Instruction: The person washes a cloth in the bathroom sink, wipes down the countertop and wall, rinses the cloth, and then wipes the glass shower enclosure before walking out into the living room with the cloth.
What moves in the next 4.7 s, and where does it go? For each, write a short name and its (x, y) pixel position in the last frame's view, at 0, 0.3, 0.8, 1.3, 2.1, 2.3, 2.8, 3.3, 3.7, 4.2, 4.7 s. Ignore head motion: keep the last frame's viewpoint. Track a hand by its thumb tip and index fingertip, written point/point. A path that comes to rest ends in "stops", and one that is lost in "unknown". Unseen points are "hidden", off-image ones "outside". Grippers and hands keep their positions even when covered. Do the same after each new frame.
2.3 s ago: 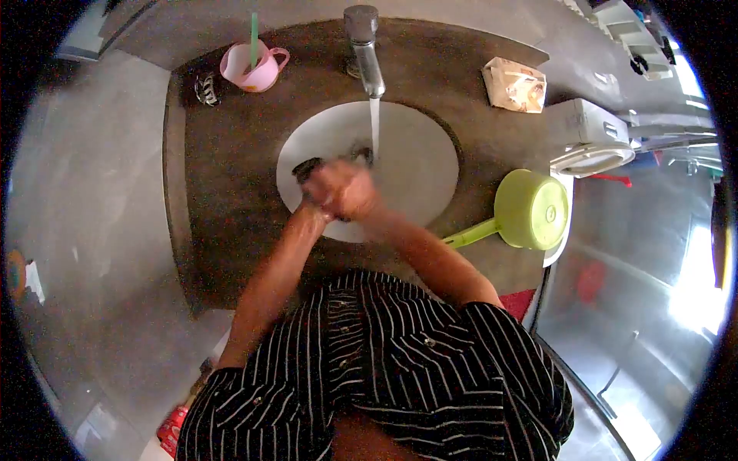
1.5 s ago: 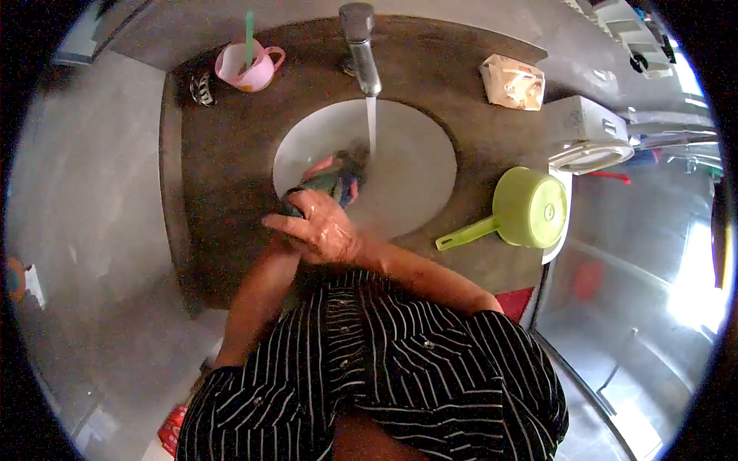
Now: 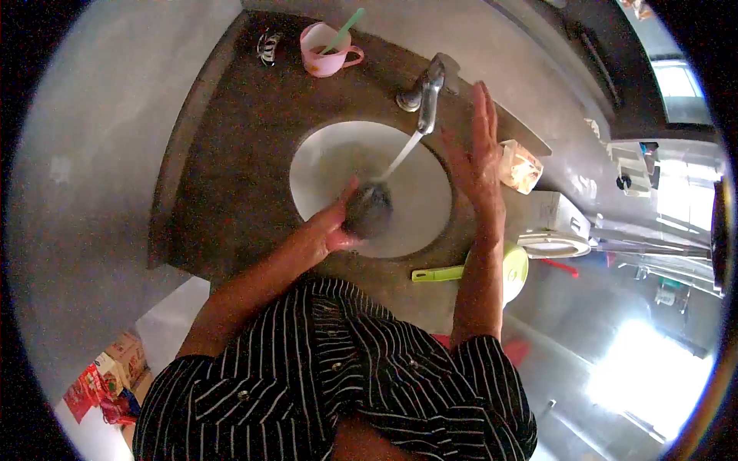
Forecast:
blue and olive green cloth: (369, 210) (347, 201) (325, 179) (339, 172) (352, 153) (351, 150) (368, 166) (380, 208) (363, 217) (340, 198) (362, 190)
left hand: (352, 179)/(379, 190) (331, 174)/(356, 182) (302, 158)/(326, 162) (311, 145)/(344, 148) (318, 116)/(364, 127) (317, 111)/(362, 123) (337, 139)/(376, 145) (384, 216)/(388, 222) (366, 208)/(370, 213) (325, 177)/(341, 185) (336, 177)/(358, 183)
right hand: (445, 127)/(477, 86) (422, 158)/(441, 129) (415, 191)/(415, 191) (354, 258)/(344, 241) (368, 163)/(369, 148) (339, 169)/(338, 155) (402, 178)/(366, 172) (379, 179)/(376, 173) (393, 181)/(393, 171) (371, 181)/(371, 172) (411, 167)/(387, 152)

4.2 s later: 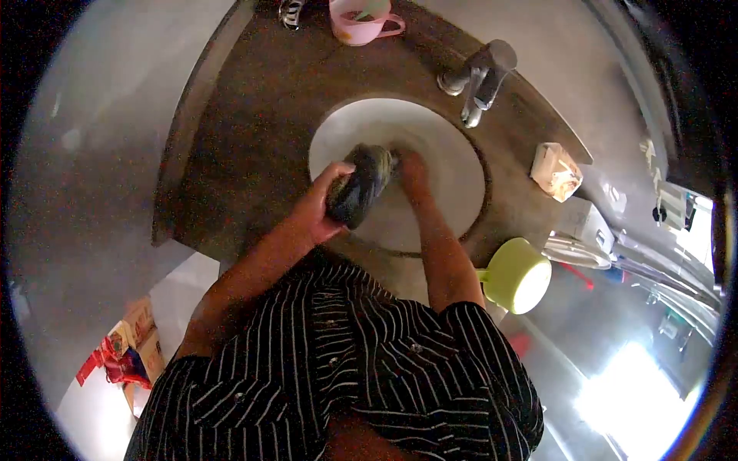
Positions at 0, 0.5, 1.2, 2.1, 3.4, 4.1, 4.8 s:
blue and olive green cloth: (363, 182) (391, 183) (402, 184) (433, 232) (404, 220) (388, 215) (191, 222)
left hand: (348, 167)/(367, 176) (361, 164)/(386, 172) (410, 208)/(398, 181) (437, 243)/(446, 189) (429, 272)/(420, 268) (404, 254)/(417, 247) (266, 167)/(251, 146)
right hand: (399, 162)/(400, 152) (448, 162)/(422, 141) (389, 166)/(402, 155) (459, 186)/(462, 165) (384, 190)/(391, 201) (427, 172)/(420, 170) (446, 149)/(433, 145)

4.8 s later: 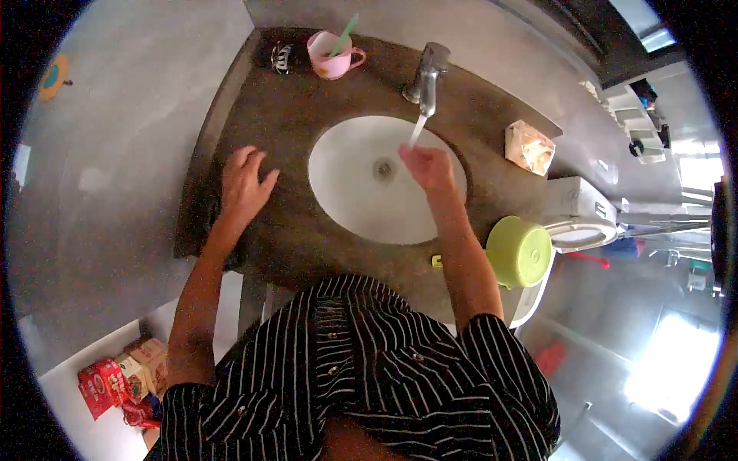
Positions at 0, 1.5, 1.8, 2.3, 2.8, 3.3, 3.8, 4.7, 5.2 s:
blue and olive green cloth: (211, 219) hidden (248, 199) (246, 206) (252, 200) hidden hidden (243, 207) (317, 216)
left hand: (272, 173)/(259, 157) (323, 170)/(322, 155) (255, 210)/(241, 165) (254, 214)/(237, 177) (266, 196)/(248, 163) (443, 62)/(450, 57) (446, 63)/(447, 69) (256, 216)/(228, 183) (317, 225)/(303, 193)
right hand: (419, 145)/(408, 146) (398, 144)/(396, 139) (450, 63)/(448, 43) (440, 128)/(426, 128) (445, 130)/(427, 134) (414, 126)/(403, 126) (391, 192)/(395, 196) (405, 181)/(396, 174) (396, 216)/(392, 189)

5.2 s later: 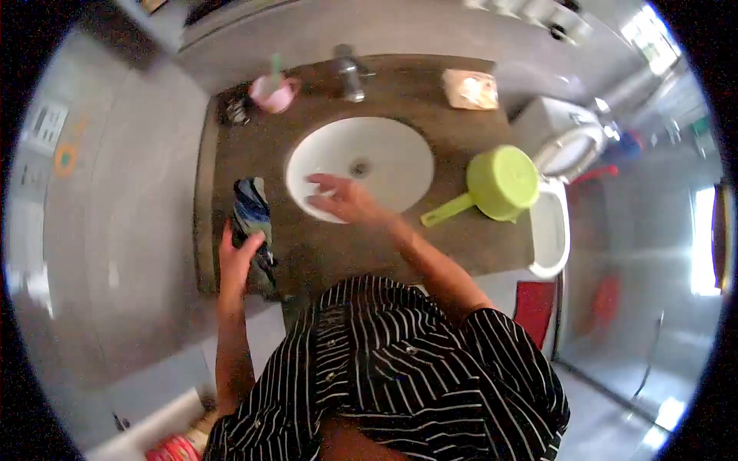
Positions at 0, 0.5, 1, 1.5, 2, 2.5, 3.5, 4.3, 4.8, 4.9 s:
blue and olive green cloth: (254, 225) (390, 214) (469, 284) (401, 283) (386, 310) (376, 312) (440, 341) (558, 358) (616, 319) (639, 304)
left hand: (262, 234)/(249, 214) (360, 231)/(368, 200) (429, 293)/(437, 257) (351, 293)/(347, 262) (330, 326)/(329, 307) (358, 333)/(361, 315) (398, 350)/(410, 338) (560, 328)/(565, 309) (603, 258)/(599, 257) (592, 252)/(589, 247)
right hand: (326, 200)/(321, 179) (397, 221)/(415, 182) (488, 295)/(489, 249) (455, 291)/(461, 273) (418, 321)/(425, 308) (372, 350)/(397, 332) (475, 352)/(478, 329) (583, 365)/(587, 353) (633, 344)/(637, 334) (634, 328)/(640, 318)

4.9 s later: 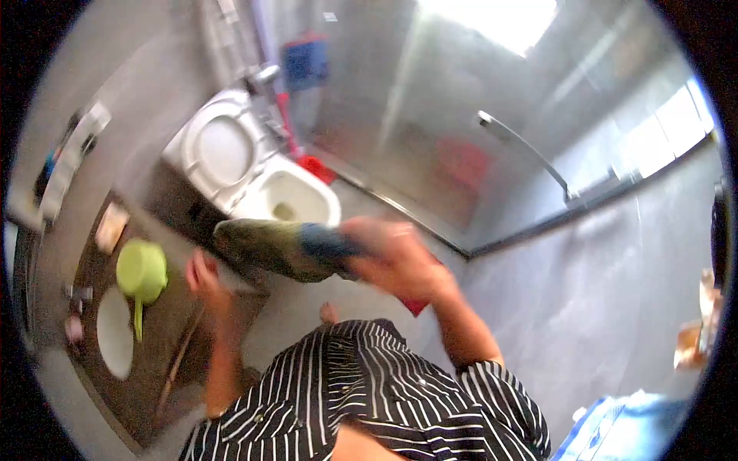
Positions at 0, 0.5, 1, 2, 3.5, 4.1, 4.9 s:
blue and olive green cloth: (294, 248) (324, 193) (343, 181) (314, 209) (329, 269) (333, 280) (345, 199)
glass shower door with metal handle: (526, 148) (526, 148) (520, 165) (490, 148) (441, 95) (426, 89) (420, 83)
left hand: (225, 255)/(231, 246) (354, 179)/(349, 173) (358, 167)/(353, 160) (326, 196)/(315, 187) (335, 250)/(310, 241) (340, 262)/(312, 253) (382, 204)/(356, 185)
right hand: (347, 270)/(341, 248) (495, 167)/(500, 157) (596, 197)/(600, 200) (573, 180)/(575, 187) (462, 83)/(464, 78) (445, 76)/(448, 71) (366, 198)/(357, 186)

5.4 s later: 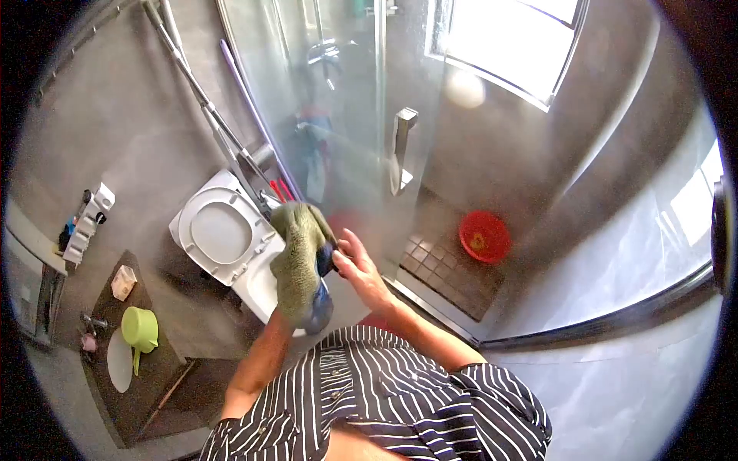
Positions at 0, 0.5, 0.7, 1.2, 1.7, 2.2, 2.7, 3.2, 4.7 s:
blue and olive green cloth: (303, 265) (361, 143) (381, 143) (379, 154) (379, 109) (380, 60) (405, 157) (451, 177) (423, 209)
left hand: (307, 239)/(306, 225) (376, 160)/(368, 150) (391, 161)/(384, 152) (384, 182)/(380, 172) (401, 125)/(391, 108) (419, 71)/(407, 53) (431, 192)/(446, 165) (474, 183)/(488, 171) (382, 131)/(376, 124)
right hand: (334, 260)/(346, 233) (418, 281)/(422, 272) (421, 288)/(423, 282) (402, 254)/(402, 251) (428, 196)/(427, 192) (431, 209)/(428, 207) (429, 181)/(424, 174) (467, 178)/(481, 166) (404, 213)/(404, 203)

